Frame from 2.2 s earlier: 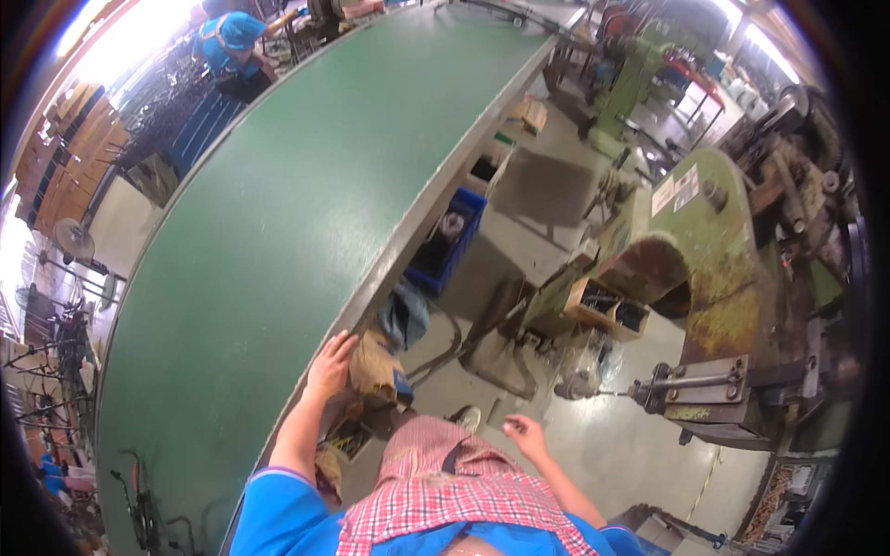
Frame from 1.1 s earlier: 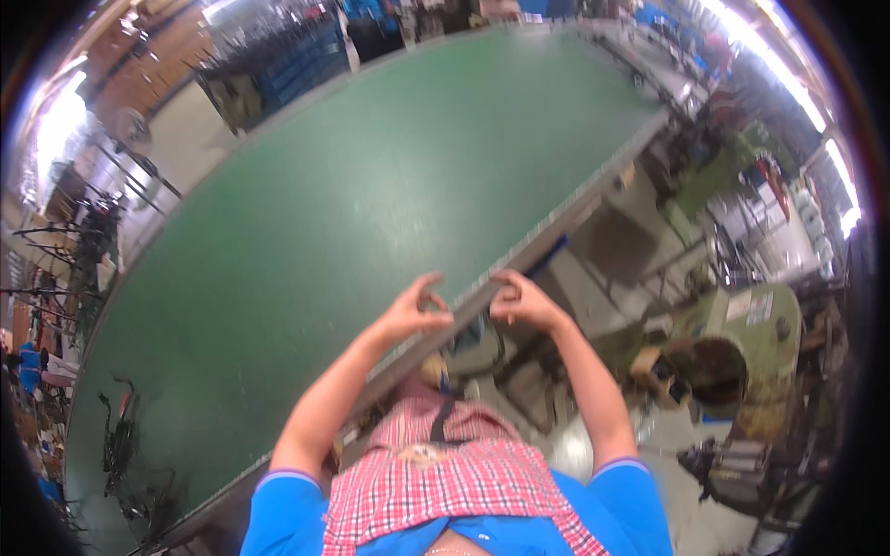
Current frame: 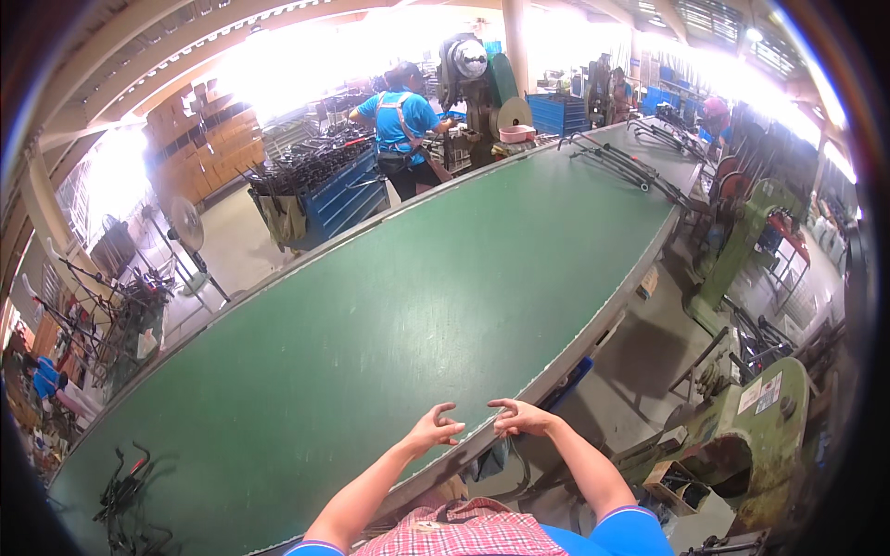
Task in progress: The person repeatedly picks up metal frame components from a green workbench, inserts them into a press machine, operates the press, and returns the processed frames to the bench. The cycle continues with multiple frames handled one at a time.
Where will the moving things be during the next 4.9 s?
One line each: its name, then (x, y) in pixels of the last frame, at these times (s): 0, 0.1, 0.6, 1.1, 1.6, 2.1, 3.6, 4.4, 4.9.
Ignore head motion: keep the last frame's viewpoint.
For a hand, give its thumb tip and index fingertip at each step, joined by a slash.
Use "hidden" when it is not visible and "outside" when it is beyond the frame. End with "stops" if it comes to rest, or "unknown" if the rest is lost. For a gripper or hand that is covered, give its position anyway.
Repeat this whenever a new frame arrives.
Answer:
left hand: (462, 426)/(455, 406) (464, 425)/(455, 406) (465, 436)/(457, 417) (471, 444)/(464, 425) (472, 435)/(463, 413) (467, 436)/(457, 414) (466, 446)/(460, 427) (473, 428)/(458, 415) (434, 361)/(424, 358)
right hand: (497, 426)/(490, 406) (497, 425)/(490, 405) (502, 436)/(494, 415) (505, 448)/(496, 426) (504, 431)/(491, 410) (500, 433)/(489, 414) (502, 438)/(488, 422) (524, 497)/(517, 487) (555, 525)/(556, 522)

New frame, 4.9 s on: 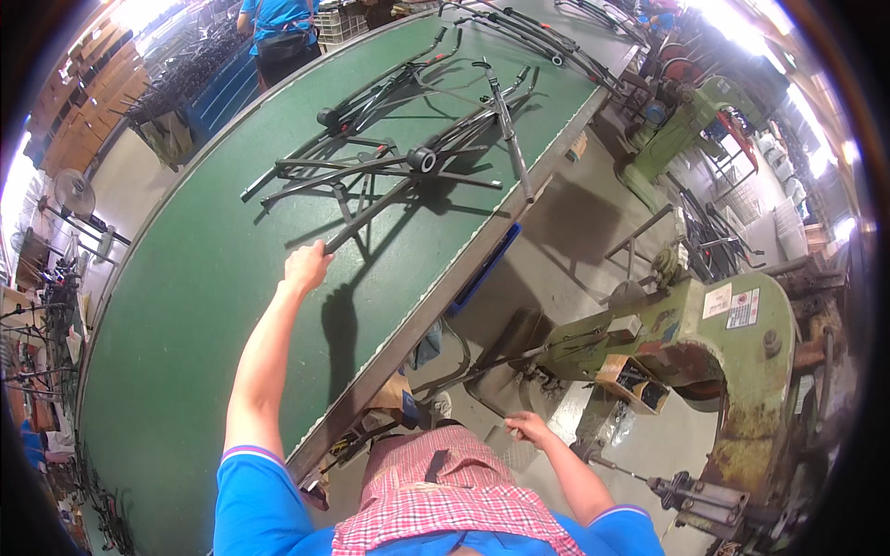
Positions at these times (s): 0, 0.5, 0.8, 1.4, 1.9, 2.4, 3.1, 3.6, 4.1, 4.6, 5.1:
black folding metal tube frame: (400, 147) (293, 254) (272, 285) (234, 330) (222, 352) (223, 352) (261, 305) (241, 316) (239, 303) (178, 518) outside
left hand: (331, 256)/(319, 255) (234, 382)/(225, 377) (263, 389)/(249, 384) (254, 451)/(268, 461) (224, 470)/(239, 488) (255, 454)/(272, 463) (366, 274)/(340, 250) (321, 384)/(301, 373) (285, 391)/(291, 382) (161, 489)/(163, 478) outside
right hand: (507, 422)/(507, 417) (484, 363)/(525, 329) (397, 332)/(345, 304) (358, 339)/(357, 329) (310, 326)/(324, 331) (298, 365)/(297, 348) (324, 367)/(293, 339) (322, 364)/(257, 347) (310, 384)/(268, 372) (176, 495)/(131, 463) outside

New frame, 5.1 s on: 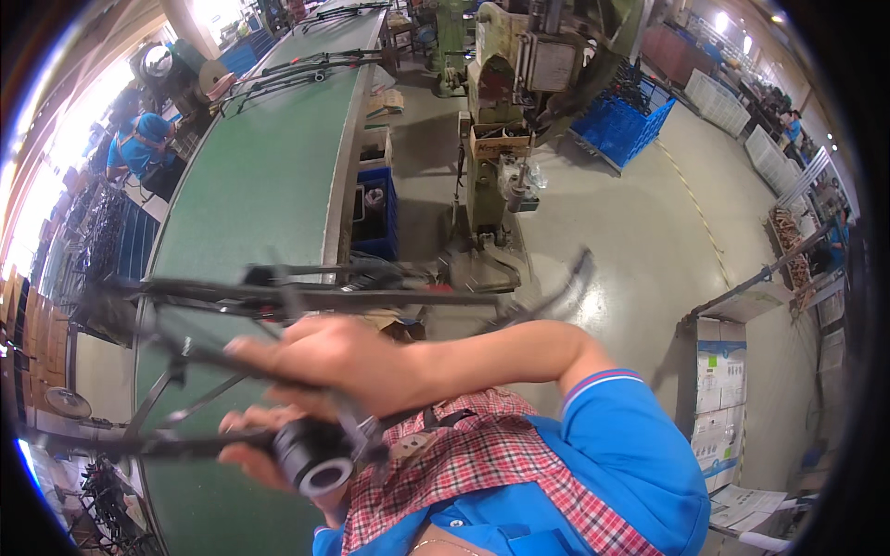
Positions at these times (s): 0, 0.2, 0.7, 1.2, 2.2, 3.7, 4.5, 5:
black folding metal tube frame: (313, 368) (420, 329) (497, 272) (519, 240) (524, 255) (522, 237) stops
left hand: (226, 457)/(245, 421) (345, 316)/(373, 321) (473, 242)/(483, 262) (494, 212)/(500, 232) (503, 237)/(502, 256) (537, 173)/(540, 166) (530, 177)/(538, 176) (531, 267)/(539, 283)
right hand: (294, 399)/(242, 341) (438, 310)/(434, 263) (516, 252)/(526, 235) (540, 218)/(547, 203) (547, 236)/(552, 221) (550, 230)/(553, 237) (562, 235)/(563, 230) (563, 230)/(563, 232)

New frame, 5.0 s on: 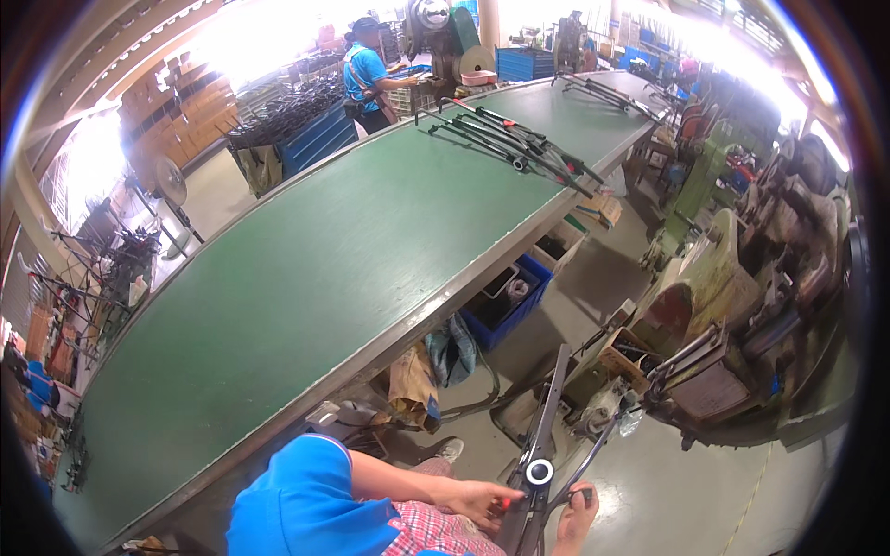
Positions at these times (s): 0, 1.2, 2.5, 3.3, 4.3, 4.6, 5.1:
black folding metal tube frame: (542, 466) (588, 459) (602, 449) (627, 499) (645, 474) (646, 478) (650, 481)
left hand: (522, 492)/(515, 505) (544, 545)/(543, 530) (548, 546)/(548, 533) (557, 497)/(570, 479) (597, 421)/(630, 401) (594, 419)/(635, 394) (596, 421)/(636, 390)
right hand: (574, 495)/(577, 493) (624, 418)/(623, 418) (629, 419)/(628, 410) outside outside outside outside

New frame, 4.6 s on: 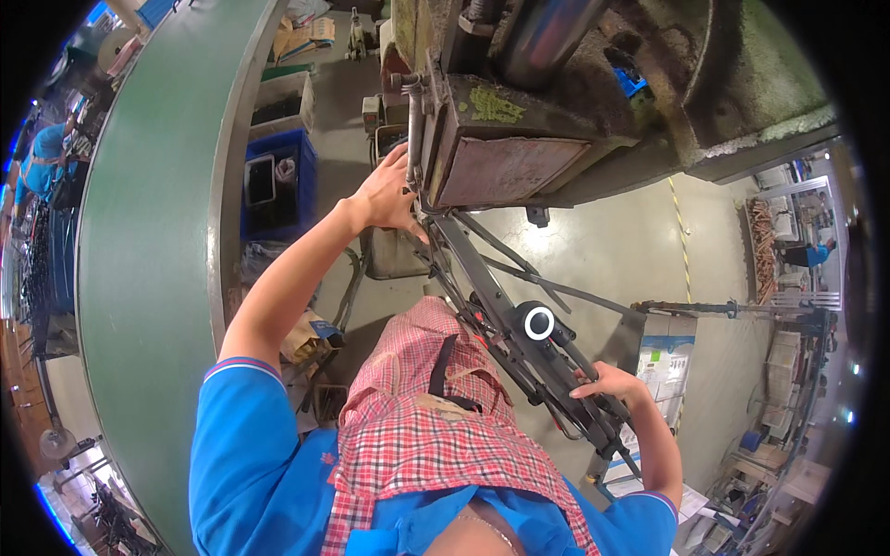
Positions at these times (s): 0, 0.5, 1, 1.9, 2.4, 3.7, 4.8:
black folding metal tube frame: (515, 320) (526, 330) (569, 486) outside outside outside outside
left hand: (424, 245)/(443, 184) (425, 247)/(440, 181) (439, 303)/(423, 295) outside outside (362, 414)/(356, 407) (364, 362)/(359, 358)
right hand: (574, 397)/(574, 386) (577, 396)/(579, 386) (561, 444)/(555, 414) outside outside (468, 209)/(472, 202) (467, 198)/(466, 189)

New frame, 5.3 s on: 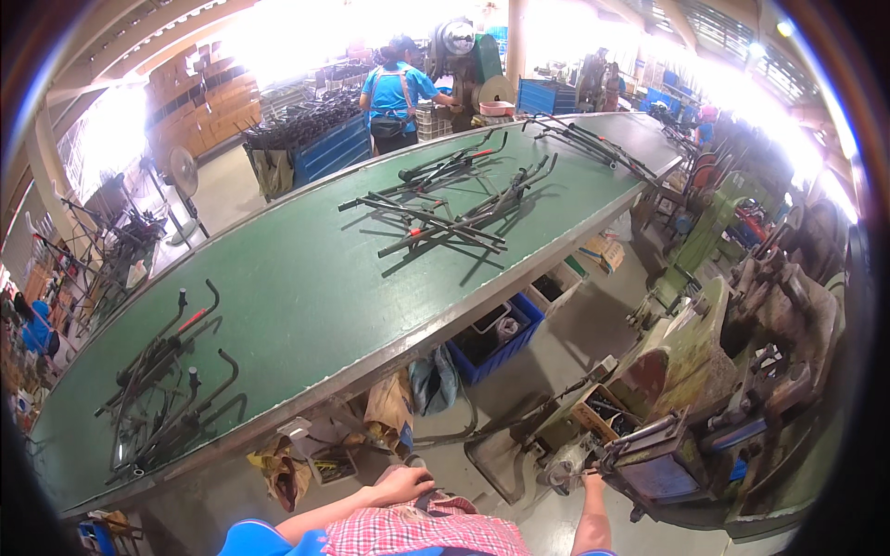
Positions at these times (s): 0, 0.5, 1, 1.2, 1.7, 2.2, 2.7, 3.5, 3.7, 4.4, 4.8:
black folding metal tube frame: (445, 203) (445, 203) (445, 203) (445, 203) (445, 203) (445, 203) (445, 203) (355, 192) (355, 191) (358, 221) (355, 253)
left hand: (431, 484)/(430, 478) (427, 484)/(426, 478) (437, 486)/(434, 480) (448, 488)/(444, 483) (451, 488)/(448, 485) (455, 446)/(450, 442) (383, 282)/(373, 264) (312, 349)/(307, 343) (290, 341)/(282, 334) (282, 395)/(281, 399) (229, 394)/(223, 399)
right hand: (587, 466)/(593, 462) (581, 469)/(588, 465) (587, 475)/(596, 466) (593, 480)/(596, 473) (592, 470)/(595, 464) (575, 477)/(586, 467) (578, 489)/(604, 484) (467, 366)/(473, 340) (417, 317)/(399, 293) (372, 313)/(366, 306) (307, 360)/(289, 340)

